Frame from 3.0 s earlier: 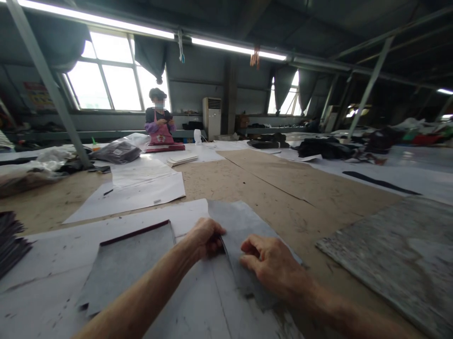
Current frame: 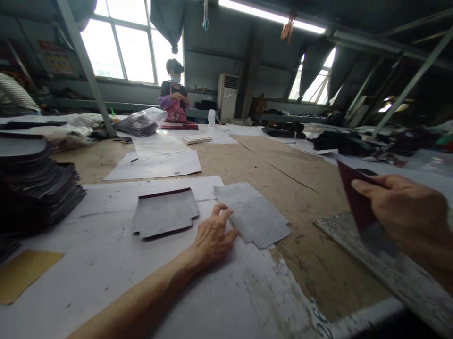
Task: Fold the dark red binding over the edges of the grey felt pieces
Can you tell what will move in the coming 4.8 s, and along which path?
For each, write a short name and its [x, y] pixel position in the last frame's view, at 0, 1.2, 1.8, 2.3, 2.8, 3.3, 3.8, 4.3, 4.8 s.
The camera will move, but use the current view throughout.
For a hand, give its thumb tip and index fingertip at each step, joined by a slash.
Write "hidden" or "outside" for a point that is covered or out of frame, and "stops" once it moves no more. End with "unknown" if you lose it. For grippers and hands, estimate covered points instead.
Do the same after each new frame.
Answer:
grey felt piece with dark red backing: [362, 207] [174, 319] [173, 313] [174, 307] [173, 308] [151, 316] [147, 315] [139, 314] [131, 314]
left hand: [236, 229]/[233, 216] [161, 266]/[176, 260] [160, 270]/[178, 260] [159, 271]/[179, 259] [162, 271]/[179, 263] [139, 268]/[160, 261] [132, 278]/[150, 268] [110, 277]/[136, 269] [106, 282]/[131, 271]
right hand: [343, 187]/[337, 187] [193, 251]/[186, 252] [197, 259]/[188, 256] [204, 258]/[194, 254] [205, 241]/[193, 244] [182, 264]/[175, 264] [175, 264]/[163, 260] [157, 271]/[152, 270] [147, 276]/[136, 271]

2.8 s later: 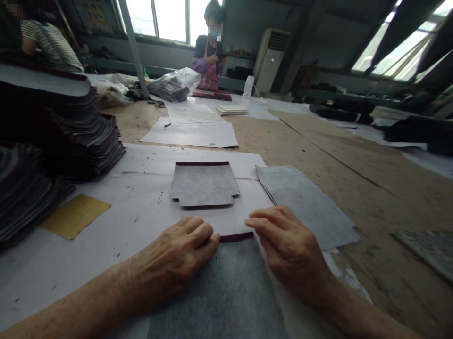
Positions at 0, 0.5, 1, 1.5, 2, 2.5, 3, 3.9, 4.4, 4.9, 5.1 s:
grey felt piece with dark red backing: [223, 294] [200, 296] [196, 293] [189, 290] [182, 289] [188, 283] [186, 288] [206, 259] [202, 258] [213, 230] [209, 200]
left hand: [209, 249]/[223, 243] [184, 240]/[206, 239] [179, 250]/[194, 242] [155, 241]/[181, 240] [153, 247]/[176, 241] [137, 266]/[161, 266] [142, 269]/[153, 277] [169, 245]/[171, 254] [164, 243]/[169, 248] [162, 211]/[143, 232] [177, 160]/[166, 175]
right hand: [259, 228]/[243, 228] [232, 248]/[219, 243] [224, 246]/[207, 236] [204, 248]/[195, 244] [195, 252]/[180, 241] [194, 245]/[174, 246] [185, 253]/[165, 249] [193, 243]/[188, 244] [250, 243]/[253, 264] [255, 205]/[273, 215] [236, 166]/[248, 174]

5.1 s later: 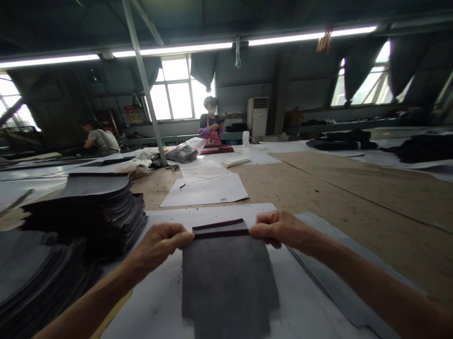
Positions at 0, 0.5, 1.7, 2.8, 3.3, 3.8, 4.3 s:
grey felt piece with dark red backing: [228, 281] [223, 252] stops
grey felt piece with dark red backing: [354, 264] [354, 264] [354, 264] [332, 261] [365, 297] outside outside
left hand: [193, 235]/[183, 251] [197, 226]/[195, 232] [204, 223]/[206, 223] [319, 294]/[326, 282] [323, 295]/[318, 280] [293, 262]/[298, 279] outside
right hand: [248, 231]/[262, 238] [238, 218]/[241, 216] [276, 222]/[279, 225] [322, 262]/[330, 271] unknown

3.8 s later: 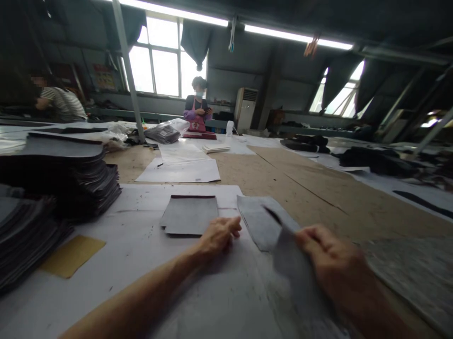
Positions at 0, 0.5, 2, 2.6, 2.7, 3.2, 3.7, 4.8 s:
grey felt piece with dark red backing: [297, 273] [192, 313] [204, 275] [214, 266] [214, 265] [216, 266] [212, 272] [182, 278]
left hand: [238, 220]/[241, 234] [189, 272]/[199, 267] [188, 271]/[208, 273] [188, 265]/[207, 273] [189, 266]/[206, 275] [188, 267]/[209, 271] [189, 265]/[209, 272] [172, 265]/[186, 273]
right hand: [302, 232]/[303, 246] [210, 283]/[202, 287] [237, 261]/[232, 268] [245, 261]/[237, 256] [247, 262]/[238, 255] [256, 266]/[239, 263] [252, 264]/[246, 258] [222, 273]/[205, 266]

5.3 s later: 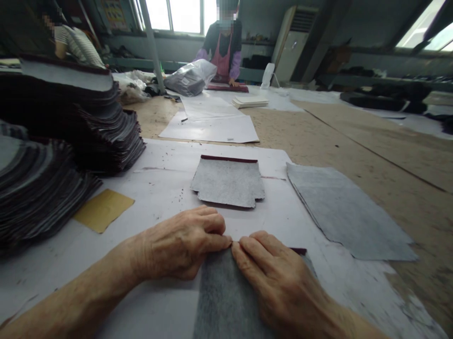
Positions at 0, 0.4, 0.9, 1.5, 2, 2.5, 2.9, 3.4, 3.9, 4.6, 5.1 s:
grey felt piece with dark red backing: [239, 297] [237, 296] [232, 295] [238, 306] [280, 315] [269, 309] [285, 320] [285, 318] [284, 309] [304, 320] [301, 322]
left hand: [208, 244]/[221, 256] [199, 243]/[212, 253] [179, 275]/[200, 282] [184, 269]/[203, 277] [255, 260]/[272, 258] [224, 295]/[232, 257] [295, 252]/[301, 249] [291, 247]/[294, 253] [284, 239]/[291, 246] [291, 250]/[302, 256] [293, 251]/[295, 261]
right hand: [251, 262]/[231, 257] [250, 260]/[225, 246] [247, 256]/[212, 240] [261, 266]/[230, 251] [326, 315]/[289, 287] [312, 314]/[289, 291] [338, 319]/[304, 302] [320, 271]/[310, 271] [305, 255]/[299, 260] [316, 256]/[313, 266] [310, 255]/[304, 261]

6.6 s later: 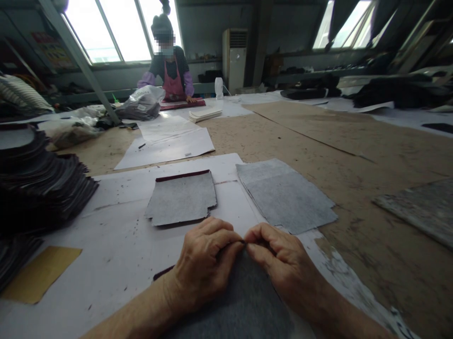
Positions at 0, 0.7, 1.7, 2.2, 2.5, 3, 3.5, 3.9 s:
grey felt piece with dark red backing: [237, 303] [241, 299] [244, 298] [241, 279] [223, 259] [181, 213] [186, 200] [181, 202]
left hand: [238, 242]/[244, 244] [234, 248]/[241, 248] [233, 262]/[242, 258] [239, 253]/[237, 265] [196, 252]/[193, 265] [151, 176]/[145, 189] [162, 174]/[165, 177] [165, 177]/[167, 180]
right hand: [252, 243]/[248, 251] [258, 243]/[252, 250] [254, 246]/[245, 245] [261, 247]/[256, 255] unknown

